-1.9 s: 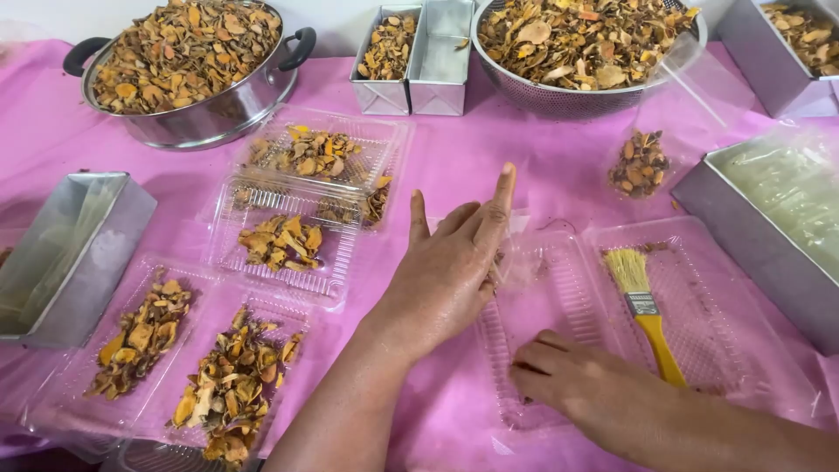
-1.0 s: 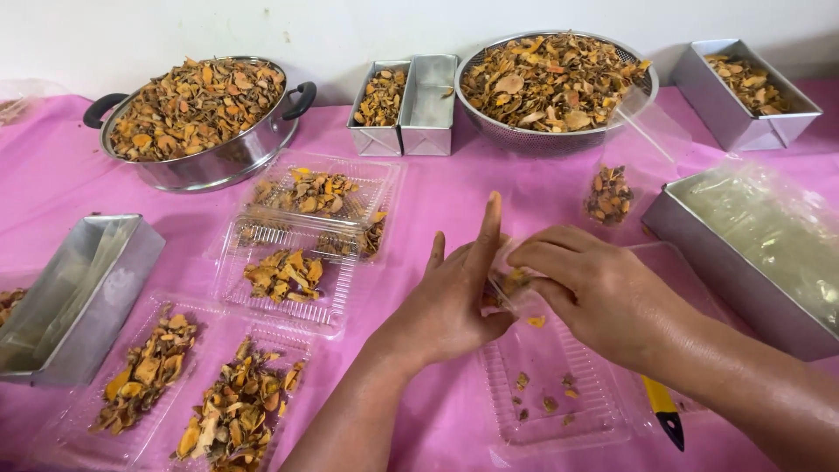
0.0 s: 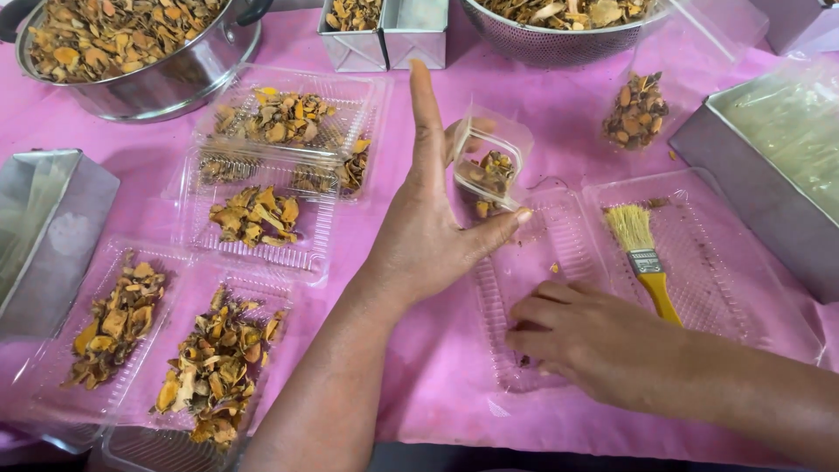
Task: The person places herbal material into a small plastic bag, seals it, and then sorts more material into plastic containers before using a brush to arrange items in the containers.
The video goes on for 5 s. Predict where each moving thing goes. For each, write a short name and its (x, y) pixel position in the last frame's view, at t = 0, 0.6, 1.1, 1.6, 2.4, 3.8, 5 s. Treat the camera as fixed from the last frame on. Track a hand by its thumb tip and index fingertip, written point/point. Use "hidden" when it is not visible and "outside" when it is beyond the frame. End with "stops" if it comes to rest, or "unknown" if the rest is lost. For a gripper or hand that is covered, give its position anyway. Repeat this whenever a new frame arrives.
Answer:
small clear zip bag of herbs: (492, 170) (502, 175) (507, 178) (508, 179) (512, 179) (496, 173) (508, 178)
left hand: (527, 212)/(411, 69) (530, 218)/(428, 77) (532, 223)/(439, 78) (534, 226)/(440, 79) (534, 231)/(447, 80) (538, 221)/(415, 77) (551, 233)/(432, 75)
right hand: (531, 368)/(509, 347) (621, 337)/(525, 320) (598, 339)/(530, 338) (577, 352)/(531, 352) (586, 341)/(565, 359) (574, 255)/(571, 269) (578, 324)/(545, 329)

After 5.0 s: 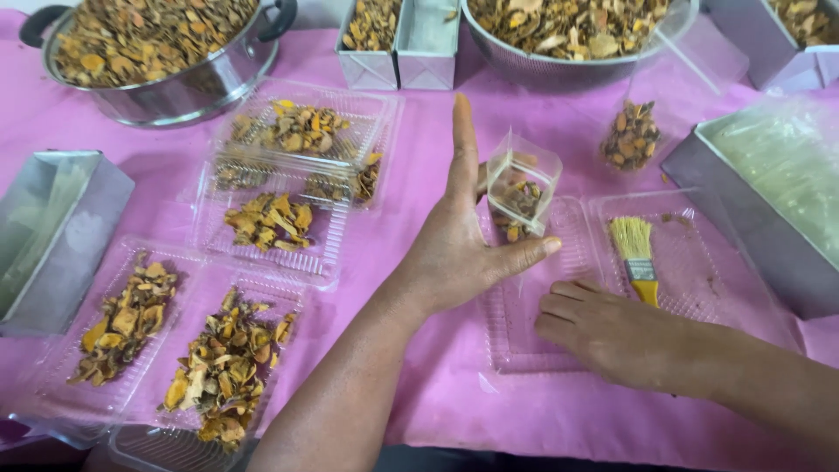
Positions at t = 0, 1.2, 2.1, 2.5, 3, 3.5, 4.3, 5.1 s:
small clear zip bag of herbs: (520, 193) (551, 224) (524, 223) (525, 247) (525, 245) (516, 219) (607, 196) (586, 209)
left hand: (559, 244)/(453, 98) (527, 209)/(529, 149) (518, 202)/(521, 182) (537, 221)/(544, 211) (538, 216)/(545, 206) (503, 186)/(505, 174) (603, 178)/(602, 149) (583, 190)/(582, 178)
right hand: (577, 336)/(546, 340) (597, 201)/(563, 193) (594, 244)/(545, 211) (563, 263)/(499, 273) (568, 266)/(556, 268) (595, 220)/(572, 203) (648, 162)/(664, 106) (602, 193)/(591, 176)

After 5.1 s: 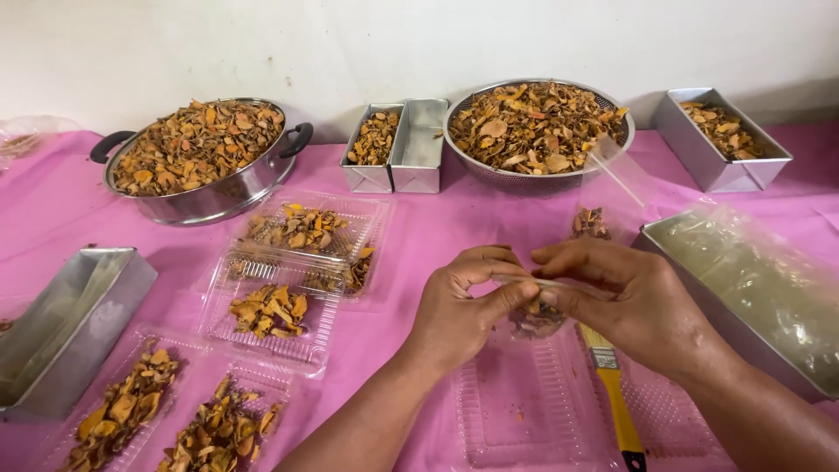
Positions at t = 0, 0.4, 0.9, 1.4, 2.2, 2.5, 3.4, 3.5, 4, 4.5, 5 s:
small clear zip bag of herbs: (537, 304) (537, 304) (535, 302) (539, 306) (539, 309) (540, 311) (525, 286) (526, 289) (556, 228) (543, 235) (549, 247)
left hand: (533, 288)/(533, 277) (536, 292)/(537, 285) (521, 284)/(518, 273) (522, 283)/(519, 270) (532, 300)/(533, 289) (536, 306)/(535, 297) (504, 269)/(496, 266) (502, 267)/(496, 267) (486, 272)/(492, 250) (485, 251)/(494, 244) (499, 271)/(501, 235)
right hand: (549, 290)/(539, 276) (543, 299)/(543, 307) (547, 293)/(536, 283) (551, 286)/(538, 281) (560, 307)/(553, 300) (555, 301)/(555, 308) (584, 273)/(570, 262) (578, 270)/(568, 262) (621, 226)/(620, 220) (581, 244)/(577, 250) (602, 224)/(583, 236)

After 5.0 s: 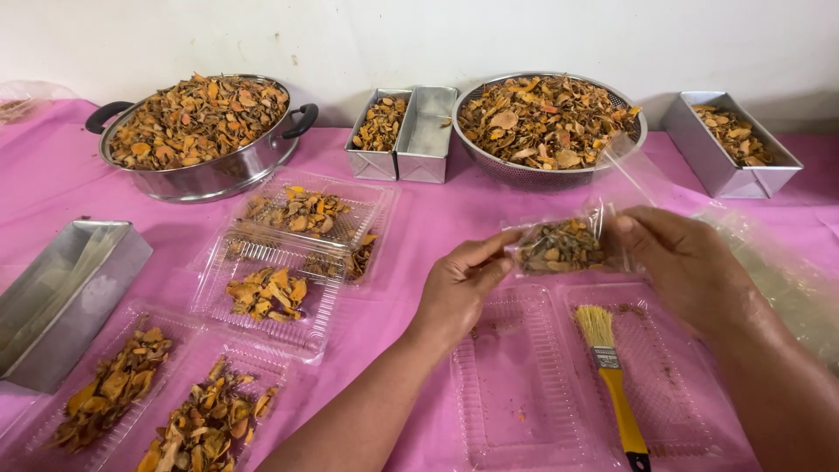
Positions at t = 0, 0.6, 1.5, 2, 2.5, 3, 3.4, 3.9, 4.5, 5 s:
small clear zip bag of herbs: (564, 245) (578, 244) (549, 190) (547, 210) (543, 217) stops
taller clear zip bag of herbs: (624, 177) (624, 177) (624, 177) (624, 177) (624, 177) (586, 184) (593, 186) stops
yellow-handled brush: (610, 374) (610, 374) (610, 374) (610, 374) (610, 374) (610, 374) (610, 374) (601, 411) (522, 401) (494, 388)
nearly empty clear clamshell container: (568, 374) (568, 374) (568, 374) (568, 374) (568, 374) (564, 374) (556, 378) (550, 394) (485, 366) (444, 325)
left hand: (510, 267)/(514, 229) (534, 282)/(522, 232) (484, 244)/(491, 232) (487, 261)/(489, 263) (465, 295)/(496, 269) (468, 300)/(498, 287) (471, 291)/(485, 290) (445, 291)/(475, 277) (499, 274)/(508, 261) (506, 301)/(540, 278)
right hand: (620, 224)/(598, 236) (637, 210)/(628, 213) (564, 167)/(570, 177) (552, 186)/(548, 171) (626, 176)/(635, 133) (614, 158)/(595, 140) (653, 268)/(607, 263) (613, 461)/(588, 446) (538, 445)/(513, 430) (514, 400)/(476, 376)

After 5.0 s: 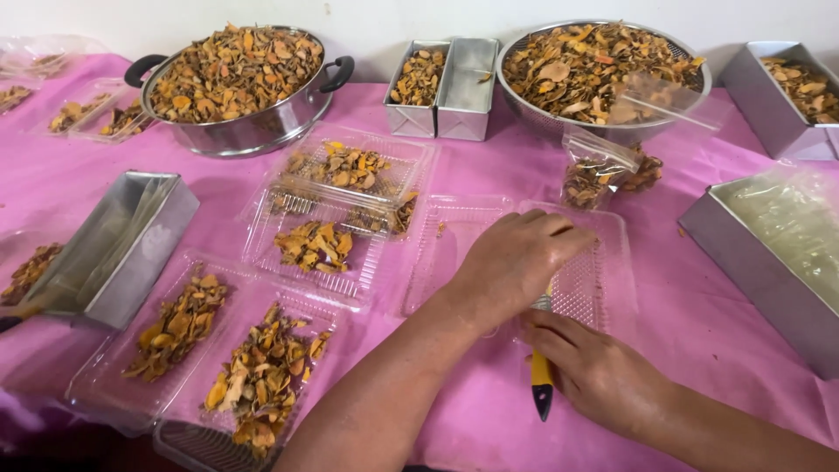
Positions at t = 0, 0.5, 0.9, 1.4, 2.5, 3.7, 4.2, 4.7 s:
yellow-handled brush: (540, 341) (638, 400) (614, 374) (655, 381) (720, 351) (828, 354) outside outside
nearly empty clear clamshell container: (518, 269) (580, 338) (576, 332) (608, 341) (651, 316) (712, 330) (718, 328) (727, 325)
clear clamshell with two herb portions: (219, 349) (219, 349) (219, 349) (219, 349) (215, 359) (309, 392) (450, 417) (562, 361)
left hand: (553, 258)/(591, 235) (458, 221)/(451, 195) (385, 232)/(383, 194) (412, 247)/(421, 202) (140, 428)/(56, 403) outside outside outside/(616, 454)
right hand: (555, 354)/(519, 330) (597, 458)/(616, 419) (638, 426)/(585, 391) (681, 437)/(622, 407) (703, 383)/(681, 384) (771, 394)/(775, 338) unknown

